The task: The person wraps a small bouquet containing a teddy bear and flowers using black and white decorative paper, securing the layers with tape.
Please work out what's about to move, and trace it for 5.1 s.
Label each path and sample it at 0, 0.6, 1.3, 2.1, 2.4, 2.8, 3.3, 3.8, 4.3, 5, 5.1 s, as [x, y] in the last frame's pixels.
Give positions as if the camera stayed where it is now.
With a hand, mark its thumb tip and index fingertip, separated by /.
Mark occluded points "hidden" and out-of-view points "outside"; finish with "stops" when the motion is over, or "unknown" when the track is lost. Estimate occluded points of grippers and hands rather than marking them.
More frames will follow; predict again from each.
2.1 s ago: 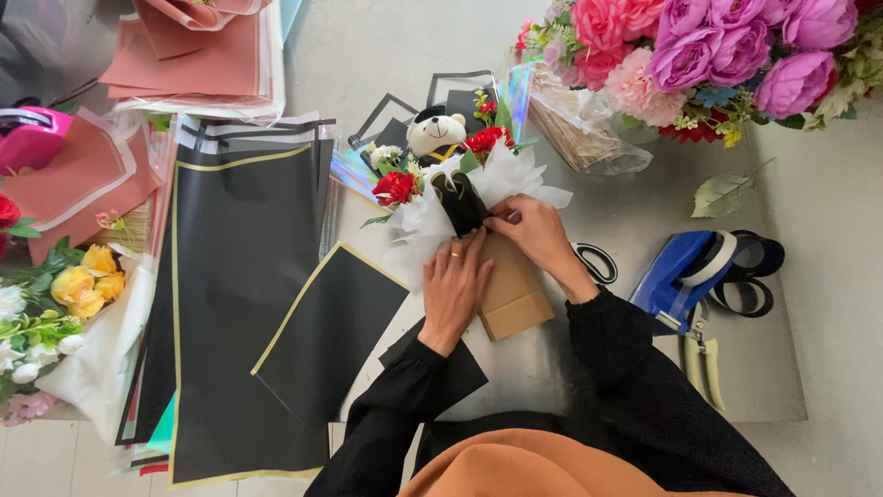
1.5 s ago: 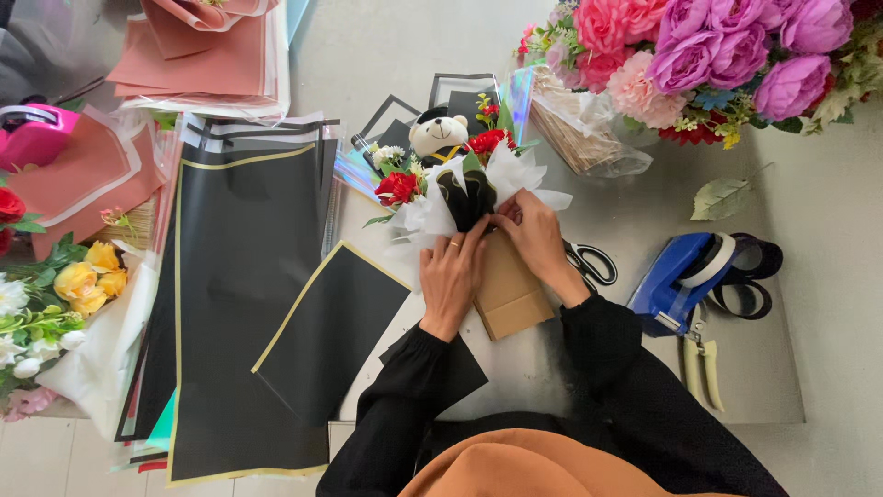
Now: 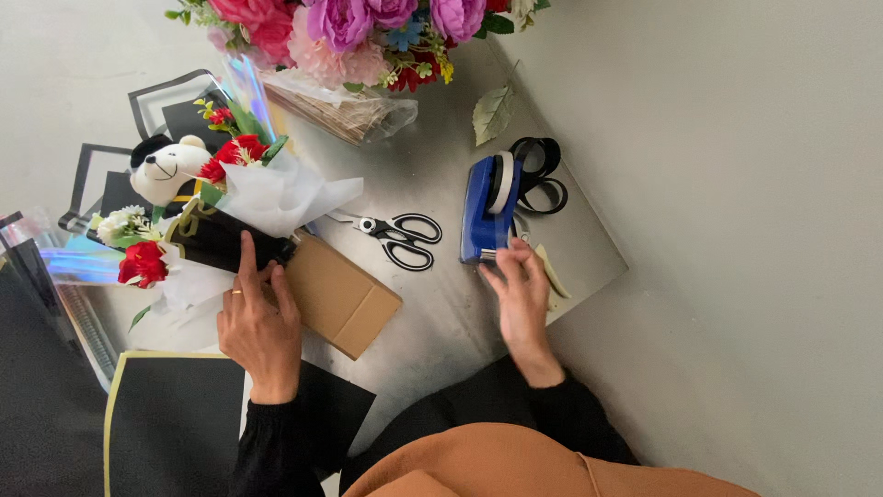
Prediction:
left hand: [277, 269]/[248, 239] [275, 273]/[246, 238] [252, 277]/[235, 241] [256, 275]/[243, 238] [267, 271]/[251, 235] [271, 268]/[251, 228] [276, 266]/[253, 234] [279, 266]/[256, 235] [274, 277]/[247, 240] [256, 290]/[242, 255] [257, 288]/[242, 253]
right hand: [502, 250]/[505, 261] [452, 320]/[449, 309] [283, 251]/[274, 222] [288, 239]/[275, 215] [287, 238]/[308, 209] [358, 254]/[370, 249] [496, 249]/[494, 247] [493, 273]/[496, 287] [466, 320]/[469, 314] [261, 274]/[256, 257] [268, 259]/[261, 251]

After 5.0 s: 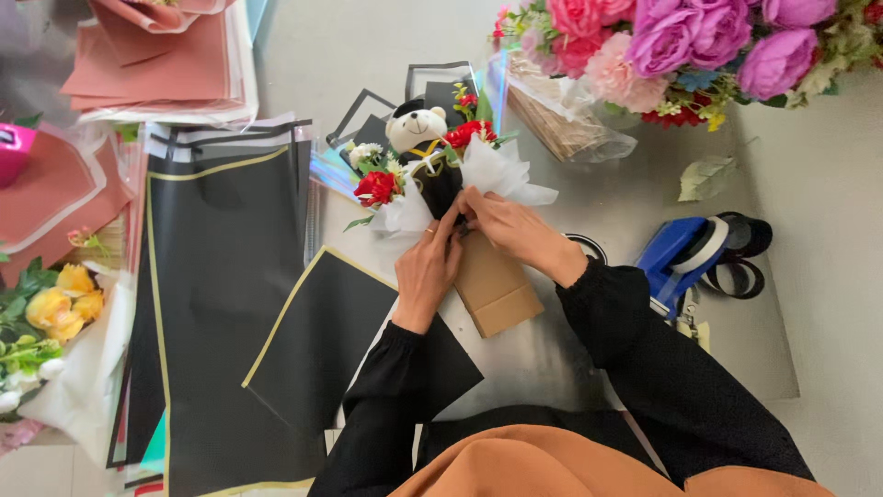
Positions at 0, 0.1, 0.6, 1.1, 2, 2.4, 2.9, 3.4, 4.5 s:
small plain black paper sheet: [450, 369] [450, 369] [450, 369] [450, 369] [450, 369] [450, 369] [450, 369] [450, 369] [417, 330]
left hand: [453, 238]/[460, 206] [454, 236]/[461, 204] [444, 242]/[439, 195] [455, 255]/[455, 235] [463, 256]/[460, 243] [459, 256]/[461, 245] [459, 253]/[457, 230] [444, 295]/[436, 268] [385, 372]/[385, 366]
right hand: [465, 226]/[467, 212] [472, 217]/[470, 209] [479, 214]/[463, 205] [471, 210]/[464, 206] [466, 229]/[471, 204] [469, 237]/[467, 224] [460, 219]/[439, 169] [436, 190]/[437, 148] [436, 381]/[445, 321]

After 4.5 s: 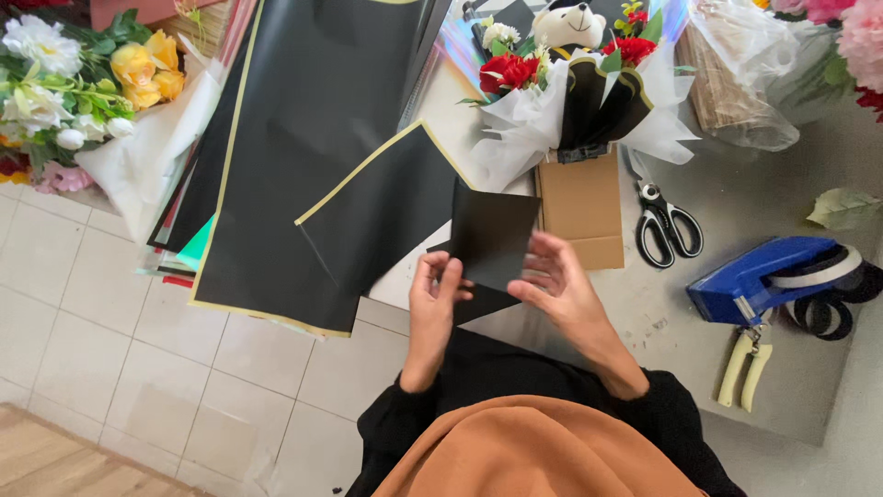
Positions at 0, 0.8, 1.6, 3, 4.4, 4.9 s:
small plain black paper sheet: [493, 237] [568, 252] [558, 215] [554, 218] [555, 257] [547, 144]
left hand: [453, 262]/[451, 257] [541, 260]/[537, 261] [533, 234]/[523, 234] [549, 242]/[548, 235] [528, 270]/[519, 261] [519, 156]/[505, 164]
right hand: [509, 287]/[534, 236] [613, 270]/[637, 231] [592, 229]/[599, 227] [565, 242]/[567, 238] [605, 252]/[607, 247] [588, 139]/[603, 136]

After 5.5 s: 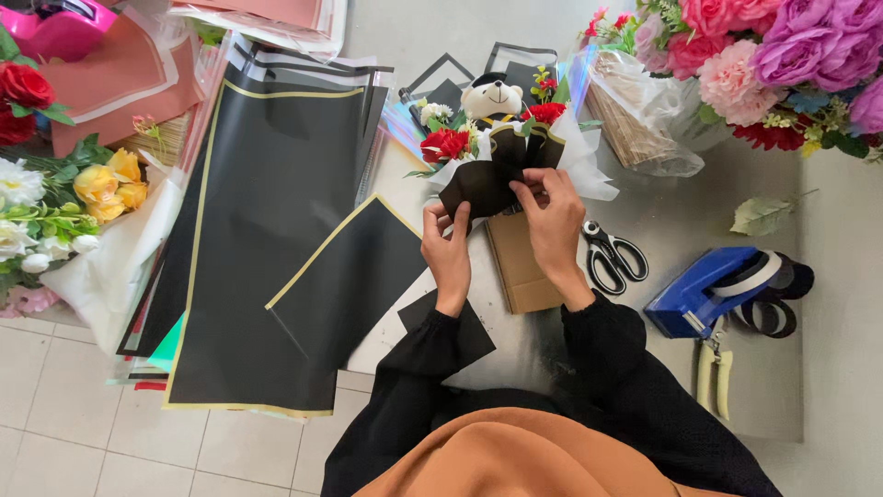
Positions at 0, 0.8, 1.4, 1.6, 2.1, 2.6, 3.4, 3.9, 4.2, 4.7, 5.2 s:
small plain black paper sheet: [481, 189] [485, 211] [479, 232] [487, 235] [497, 247] [502, 262] [504, 258] [506, 258] [496, 260] stops
left hand: [462, 201]/[458, 211] [455, 220]/[447, 222] [479, 253]/[473, 262] [491, 254]/[488, 259] [499, 269]/[495, 261] [507, 282]/[502, 281] [506, 282]/[469, 254] [509, 284]/[477, 250] [501, 281]/[465, 250] [504, 283]/[467, 253] [497, 278]/[468, 259]
right hand: [514, 181]/[521, 179] [525, 199]/[535, 192] [515, 240]/[520, 240] [505, 251]/[504, 246] [509, 270]/[507, 259] [518, 283]/[513, 275] [520, 278]/[517, 269] [521, 278]/[528, 263] [512, 294]/[532, 261] [518, 287]/[520, 282] [513, 284]/[514, 281]

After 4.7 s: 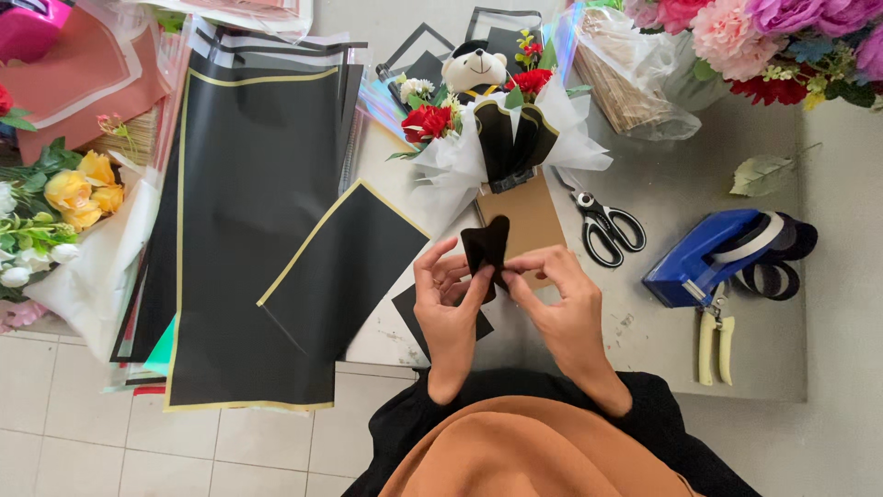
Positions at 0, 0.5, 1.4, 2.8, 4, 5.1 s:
small plain black paper sheet: [486, 248] [481, 248] [492, 237] [514, 242] [536, 239] [513, 213]
left hand: [489, 269]/[450, 240] [482, 264]/[451, 246] [487, 266]/[483, 267] [512, 282]/[500, 273] [542, 272]/[527, 279] [550, 231]/[537, 222]
right hand: [503, 273]/[505, 267] [498, 271]/[499, 267] [500, 274]/[499, 269] [515, 274]/[541, 247] [703, 295]/[702, 289] [622, 299]/[622, 292]

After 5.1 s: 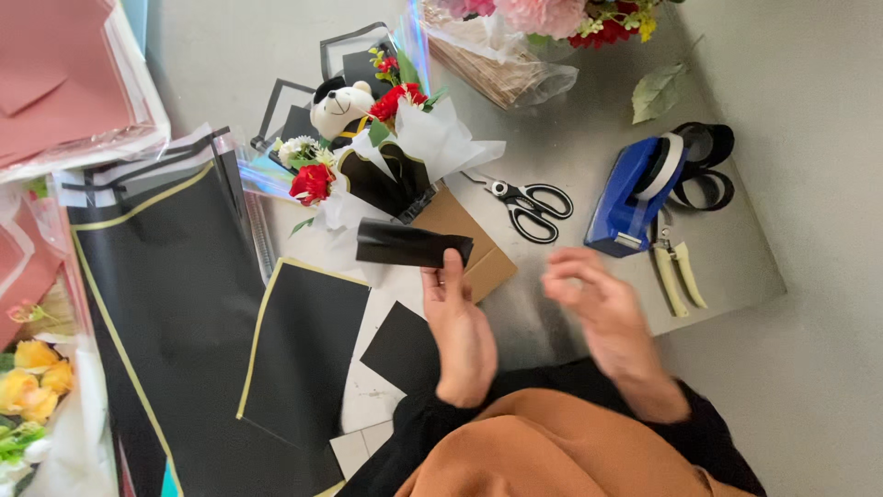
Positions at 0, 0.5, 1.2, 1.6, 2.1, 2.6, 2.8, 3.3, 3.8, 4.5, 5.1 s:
small plain black paper sheet: [411, 246] [408, 252] [401, 256] [410, 261] [407, 277] [373, 217] [366, 222] [349, 208] [342, 196] stops
left hand: [451, 250]/[440, 242] [455, 243]/[438, 239] [448, 246]/[438, 241] [447, 252]/[438, 246] [435, 289]/[432, 297] [392, 240]/[385, 236] [375, 232]/[367, 229] [364, 232]/[364, 247] [371, 225]/[355, 202] [372, 220]/[350, 196] [375, 219]/[352, 194]
right hand: [550, 283]/[550, 273] [473, 262]/[471, 259] [463, 256]/[461, 251] [466, 255]/[468, 251] [446, 291]/[441, 245] [401, 232]/[397, 216] [394, 217]/[388, 213] [387, 213]/[394, 203] [386, 214]/[393, 206] [383, 213]/[391, 204] [633, 237]/[671, 221]

